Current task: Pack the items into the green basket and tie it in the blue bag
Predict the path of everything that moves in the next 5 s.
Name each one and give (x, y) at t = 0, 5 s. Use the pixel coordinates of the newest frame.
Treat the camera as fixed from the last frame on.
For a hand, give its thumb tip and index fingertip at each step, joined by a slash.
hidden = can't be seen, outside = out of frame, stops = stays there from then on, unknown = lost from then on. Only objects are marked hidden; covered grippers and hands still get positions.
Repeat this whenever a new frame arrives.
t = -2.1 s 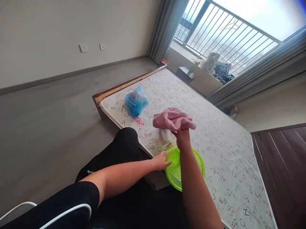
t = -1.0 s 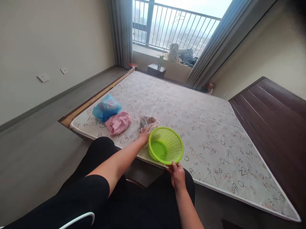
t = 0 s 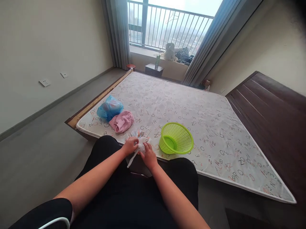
white plastic bag with orange print: (140, 145) (140, 154)
left hand: (136, 145)/(138, 145) (135, 138)/(133, 139)
right hand: (142, 152)/(143, 145) (152, 121)/(158, 117)

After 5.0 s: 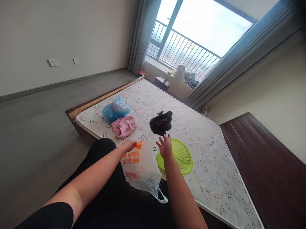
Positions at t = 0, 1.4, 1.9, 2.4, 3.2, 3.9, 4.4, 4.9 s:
pink cloth: (124, 126) (124, 126) (124, 126) (136, 125) (186, 161) stops
white plastic bag with orange print: (141, 167) (148, 153) (153, 149) stops
blue drawstring plastic bag: (115, 111) (115, 111) (115, 111) (115, 111) (117, 110) (129, 134) (156, 181) (161, 175)
crumpled black bag: (161, 123) (151, 127) stops
left hand: (137, 146)/(135, 147) (141, 147)/(142, 139) (137, 134)/(137, 131) (127, 131)/(127, 129) (117, 117)/(116, 119) (138, 127)/(135, 126) (166, 145)/(159, 143) (167, 145)/(161, 152)
right hand: (163, 135)/(167, 132) (165, 184)/(165, 173) (185, 211)/(184, 200) (181, 200)/(179, 194) (181, 196)/(178, 194) (156, 157)/(152, 151) (183, 159)/(182, 162) (207, 178)/(203, 178)

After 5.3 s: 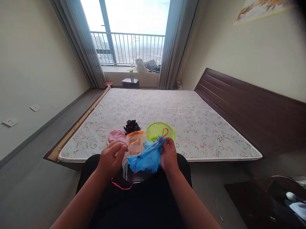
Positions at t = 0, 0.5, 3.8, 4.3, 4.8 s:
blue drawstring plastic bag: (146, 159) (147, 169) (123, 159) (112, 156) (105, 155)
orange and clear plastic bundle: hidden hidden (149, 170) (129, 143) (112, 110)
left hand: (125, 147)/(128, 151) (151, 163)/(150, 152) (95, 141)/(99, 141) unknown
right hand: (163, 139)/(163, 140) (153, 144)/(150, 144) (143, 167)/(146, 166) (123, 138)/(124, 136) (119, 152)/(122, 151)

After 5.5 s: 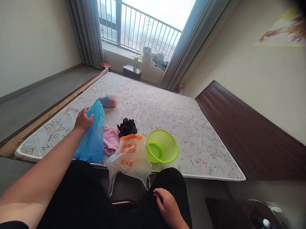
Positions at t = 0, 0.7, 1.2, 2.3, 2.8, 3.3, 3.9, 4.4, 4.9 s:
blue drawstring plastic bag: (92, 135) (85, 142) stops
left hand: (92, 114)/(87, 108) (111, 154)/(109, 147) (114, 167)/(113, 156) (121, 168)/(119, 158) (122, 166)/(121, 156) (122, 163)/(120, 157) (122, 165)/(121, 158) stops
right hand: (157, 195)/(153, 193) (162, 198)/(157, 198) (154, 201)/(150, 199) (148, 199)/(145, 195) (147, 198)/(144, 194) stops

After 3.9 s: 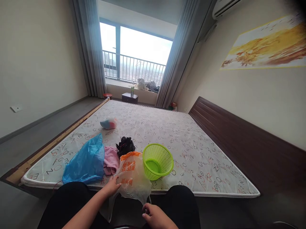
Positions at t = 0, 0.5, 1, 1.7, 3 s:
left hand: (121, 185)/(120, 177) (121, 186)/(119, 178) (122, 186)/(120, 178) (121, 187)/(119, 177) (117, 184)/(118, 172)
right hand: (144, 217)/(141, 213) (144, 217)/(141, 213) (144, 217)/(141, 213) (145, 218)/(142, 213) (142, 202)/(143, 192)

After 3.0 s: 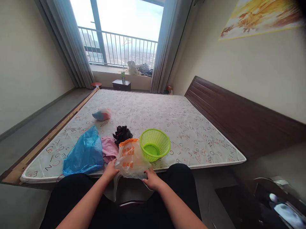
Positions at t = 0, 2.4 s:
white plastic bag with orange print: (131, 160) (157, 141)
left hand: (118, 170)/(118, 159) (140, 130)/(140, 129)
right hand: (143, 182)/(144, 173) (171, 141)/(170, 137)

